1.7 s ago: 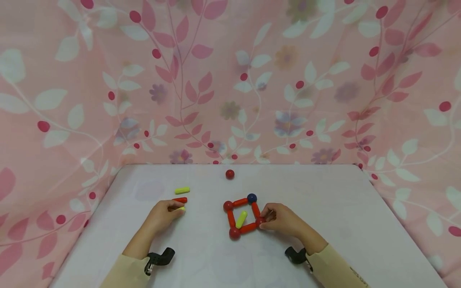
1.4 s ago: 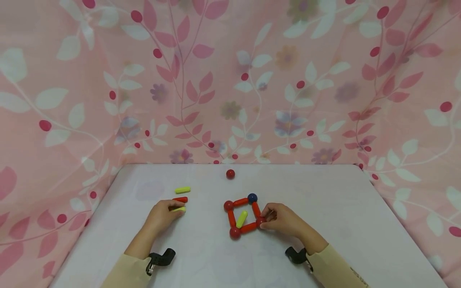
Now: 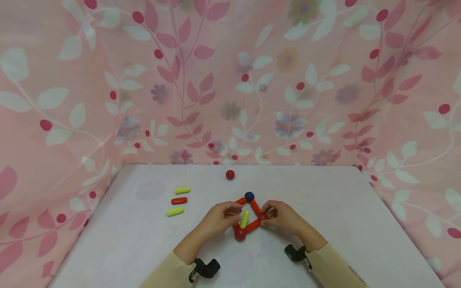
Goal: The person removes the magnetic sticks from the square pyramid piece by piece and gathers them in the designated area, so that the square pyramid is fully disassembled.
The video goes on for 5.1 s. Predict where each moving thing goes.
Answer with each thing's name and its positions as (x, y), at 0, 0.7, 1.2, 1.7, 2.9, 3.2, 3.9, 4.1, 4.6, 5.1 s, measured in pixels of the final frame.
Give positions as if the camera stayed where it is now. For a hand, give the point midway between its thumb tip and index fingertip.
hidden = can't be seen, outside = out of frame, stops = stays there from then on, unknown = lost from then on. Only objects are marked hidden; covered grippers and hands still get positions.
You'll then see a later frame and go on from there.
yellow magnetic stick: (245, 219) (247, 222) (246, 219) (245, 220) (208, 213) (190, 218) (178, 219) stops
red magnetic ball: (240, 234) (247, 238) (248, 234) (252, 232) (256, 228) stops
red magnetic ball: (263, 218) (260, 212) (259, 208) (257, 205) (255, 201) stops
blue magnetic ball: (249, 197) (240, 198) (237, 196) (233, 196) (230, 198) stops
red magnetic stick: (252, 226) (255, 224) (254, 219) (254, 216) (255, 213) stops
red magnetic stick: (256, 208) (250, 205) (248, 202) (246, 201) stops
red magnetic stick: (241, 202) (235, 204) hidden hidden (229, 210) stops
left hand: (241, 215) (247, 218) (247, 215) (244, 217) (207, 214) (186, 218) (175, 222) (174, 223) (214, 224) (242, 227)
right hand: (260, 220) (259, 214) (252, 230) (250, 231) (252, 229) stops

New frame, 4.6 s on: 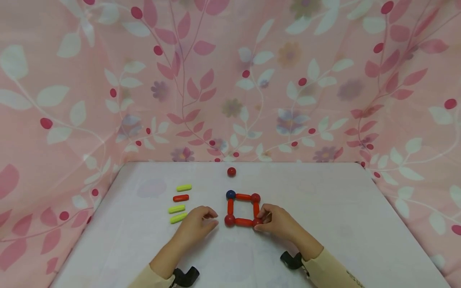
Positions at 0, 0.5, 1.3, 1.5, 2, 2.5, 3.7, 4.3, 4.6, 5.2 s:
red magnetic ball: (258, 224) (257, 224) (261, 222) (261, 222) (261, 224) (259, 227) (261, 223) (261, 216) (261, 213) (256, 212)
red magnetic ball: (256, 198) (256, 198) (255, 197) (255, 197) (255, 199) (255, 200) (250, 200) (239, 203) (237, 207) (233, 210)
blue magnetic ball: (230, 194) (230, 194) (230, 195) (230, 194) (230, 195) (230, 196) (228, 204) (223, 221) (220, 230) (219, 238)
red magnetic ball: (230, 220) hidden hidden hidden hidden hidden (225, 233) (240, 246) (243, 252) (246, 256)
red magnetic stick: (256, 210) (256, 210) (258, 209) (258, 208) (257, 210) (257, 212) (255, 211) (251, 209) (250, 210) (245, 211)
red magnetic stick: (243, 197) (243, 197) (243, 196) (243, 196) (243, 198) (243, 198) (239, 202) (230, 215) (226, 222) (224, 226)
red magnetic stick: (230, 207) (230, 207) (229, 203) (229, 202) (227, 204) (228, 203) (224, 223) (231, 233) (231, 241) (233, 247)
red magnetic stick: (244, 222) (244, 222) (240, 224) (240, 224) (235, 227) (234, 228) (238, 236) (252, 239) (252, 242) (255, 242)
left hand: (216, 221) (244, 224) (242, 226) (242, 228) (237, 231) (235, 222) (235, 206) (242, 205) (242, 210) (240, 214)
right hand: (255, 226) (255, 226) (259, 225) (258, 225) (259, 226) (257, 228) (259, 226) (256, 218) (256, 215) (251, 213)

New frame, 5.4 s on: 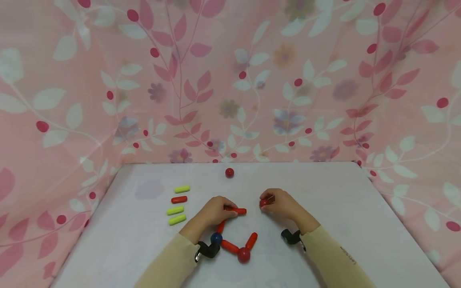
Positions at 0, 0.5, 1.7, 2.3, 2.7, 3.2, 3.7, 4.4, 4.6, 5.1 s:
red magnetic ball: (264, 204) (253, 177) (247, 170) stops
red magnetic ball: hidden hidden hidden (226, 208) (225, 209) (230, 211) (229, 208) (232, 208) stops
red magnetic stick: (238, 211) (240, 211) (238, 210) (237, 209) (238, 211) (241, 213) (259, 205) (273, 197) (270, 192) (269, 191)
right hand: (258, 207) (250, 178) (243, 172) (240, 211) (242, 213) (238, 215) (256, 207) (270, 200) (267, 194) (266, 193)

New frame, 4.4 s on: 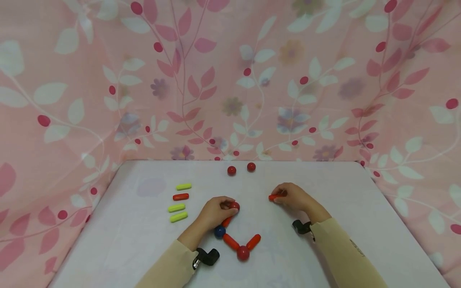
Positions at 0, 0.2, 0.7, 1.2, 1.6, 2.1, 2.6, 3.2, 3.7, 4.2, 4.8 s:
red magnetic ball: (235, 207) (236, 207) (238, 207) (238, 208) (246, 211) (249, 210) (261, 187) (263, 171) stops
blue magnetic ball: (220, 232) (220, 232) (220, 230) (222, 232) (224, 230) (226, 215) (223, 214) (223, 214) (224, 214) (225, 214) (227, 216)
red magnetic ball: (243, 253) (243, 253) (241, 254) (241, 254) (235, 256) (231, 253) (228, 252) stops
red magnetic stick: (227, 221) (228, 221) (229, 220) (231, 217) (237, 217) (239, 215) (235, 215) (236, 217) stops
red magnetic stick: (254, 242) (254, 243) (253, 244) (253, 244) (250, 252) (246, 251) stops
left hand: (235, 208) (235, 208) (235, 209) (229, 220) (235, 220) stops
right hand: (272, 199) (270, 194) (269, 192) (264, 193) (250, 209) (245, 213) (259, 189) (261, 172) (262, 171) (247, 204) (243, 216)

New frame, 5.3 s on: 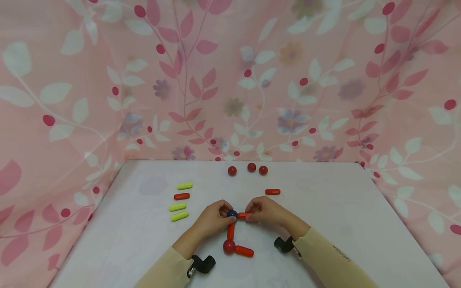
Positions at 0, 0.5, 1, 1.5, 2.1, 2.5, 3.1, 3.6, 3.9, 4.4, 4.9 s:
blue magnetic ball: (233, 215) (230, 214) (234, 213) (240, 214) (245, 216) (248, 216) (251, 217) (268, 186) (274, 177) stops
red magnetic ball: (229, 246) (224, 246) (225, 243) (227, 240) (226, 238) (227, 236) hidden hidden hidden hidden (225, 228)
red magnetic stick: (245, 216) (259, 210) (274, 200) stops
red magnetic stick: (230, 232) (227, 231) (229, 229) (233, 228) (236, 228) (237, 226) stops
red magnetic stick: (244, 251) (238, 251) (239, 251) (239, 251) (235, 252) (234, 249) (229, 244) stops
left hand: (232, 216) (231, 215) (234, 215) (239, 215) (241, 216) (239, 221) (238, 226) (236, 225) (237, 225) (236, 224) (229, 227)
right hand: (244, 218) (256, 213) (273, 203) (263, 202) (245, 216) (247, 217) (247, 220) (264, 188) (271, 177) (270, 177) (273, 179)

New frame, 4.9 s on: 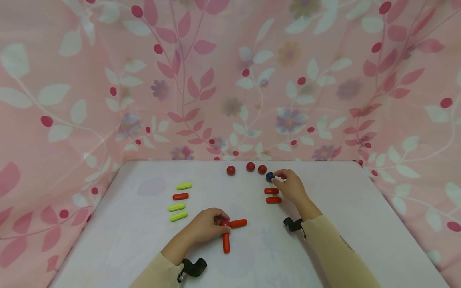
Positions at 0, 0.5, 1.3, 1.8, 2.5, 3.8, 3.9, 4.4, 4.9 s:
red magnetic ball: (224, 227) (232, 221) (235, 222) (235, 221) (242, 222) (247, 224) (247, 224) (270, 195) (279, 171)
red magnetic stick: (238, 223) (246, 223) (255, 220) (274, 210) stops
red magnetic stick: (226, 243) (229, 238) (232, 238) (232, 238) (232, 235) (236, 228) stops
left hand: (228, 227) (235, 222) (237, 222) (237, 222) (242, 221) (237, 231) stops
right hand: (272, 179) (249, 215) (250, 223) (269, 214) (263, 210) (243, 226) (243, 227) (267, 197) (278, 171)

